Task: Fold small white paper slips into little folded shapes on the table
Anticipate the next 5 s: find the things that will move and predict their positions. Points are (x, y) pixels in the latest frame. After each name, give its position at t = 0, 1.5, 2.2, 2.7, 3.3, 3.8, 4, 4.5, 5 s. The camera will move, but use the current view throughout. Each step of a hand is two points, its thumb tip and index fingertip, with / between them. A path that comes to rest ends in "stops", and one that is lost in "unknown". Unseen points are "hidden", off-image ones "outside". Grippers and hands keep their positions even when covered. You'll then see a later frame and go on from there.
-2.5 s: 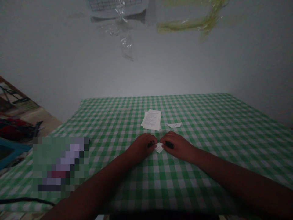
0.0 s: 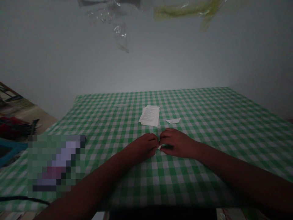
left hand: (157, 149)/(159, 150) (150, 154)/(160, 153) (151, 155)/(160, 153) (154, 158)/(160, 152) (156, 159)/(158, 154) (156, 160)/(158, 154) (154, 156)/(156, 149) (153, 145)/(153, 144) (155, 146)/(155, 145)
right hand: (162, 150)/(161, 147) (173, 152)/(160, 150) (171, 152)/(162, 150) (170, 152)/(158, 149) (166, 151)/(161, 150) (166, 151)/(162, 150) (163, 153)/(164, 153) (163, 147)/(163, 148) (160, 142)/(161, 144)

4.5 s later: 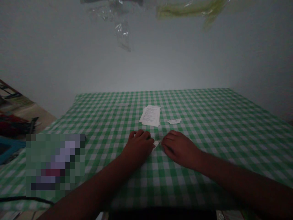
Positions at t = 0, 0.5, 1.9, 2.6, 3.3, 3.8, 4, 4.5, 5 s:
left hand: (153, 146)/(153, 145) (156, 147)/(155, 145) (154, 146)/(153, 147) (154, 146)/(153, 146) (156, 145)/(158, 144) (158, 147)/(159, 144) (157, 147)/(158, 144) (158, 145)/(161, 141) (159, 145)/(160, 139)
right hand: (163, 147)/(163, 149) (160, 143)/(162, 144) (158, 150)/(160, 142) (165, 145)/(162, 147) (161, 143)/(157, 143) (160, 142)/(155, 140) (161, 142)/(153, 139) (161, 141)/(155, 138) (161, 142)/(159, 139)

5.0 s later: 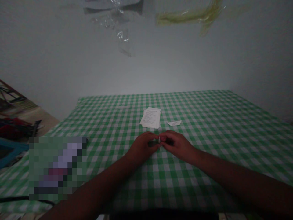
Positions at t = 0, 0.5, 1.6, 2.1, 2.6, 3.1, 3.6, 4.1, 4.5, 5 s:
small folded white paper slip: (160, 143) (160, 143) (159, 144) (158, 145) (158, 147) (158, 148) (158, 148) (159, 149) (159, 150) (158, 148)
left hand: (159, 146)/(161, 140) (159, 146)/(161, 141) (157, 145)/(160, 139) (153, 145)/(159, 140) (154, 146)/(161, 146) (151, 149)/(161, 150) (154, 152)/(159, 153) (149, 160)/(160, 154) (150, 170)/(161, 159) (145, 160)/(162, 153)
right hand: (162, 143)/(159, 141) (161, 144)/(159, 140) (162, 142)/(159, 139) (162, 143)/(159, 143) (163, 146)/(159, 148) (165, 148)/(158, 151) (167, 153)/(158, 154) (171, 156)/(159, 154) (168, 152)/(162, 152) (161, 150)/(161, 149)

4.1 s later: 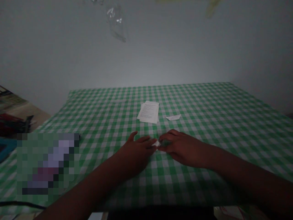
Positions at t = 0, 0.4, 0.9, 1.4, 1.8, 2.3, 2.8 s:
left hand: (147, 156)/(158, 150) (148, 167)/(160, 155) (143, 156)/(160, 149) (145, 158)/(159, 151) (155, 147)/(155, 145) (156, 155)/(155, 153) (154, 147)/(156, 146)
right hand: (169, 152)/(157, 150) (167, 148)/(161, 148) (159, 146)/(159, 145) (160, 148)/(160, 143) (160, 149)/(159, 144) (161, 149)/(160, 146) (165, 147)/(159, 150)

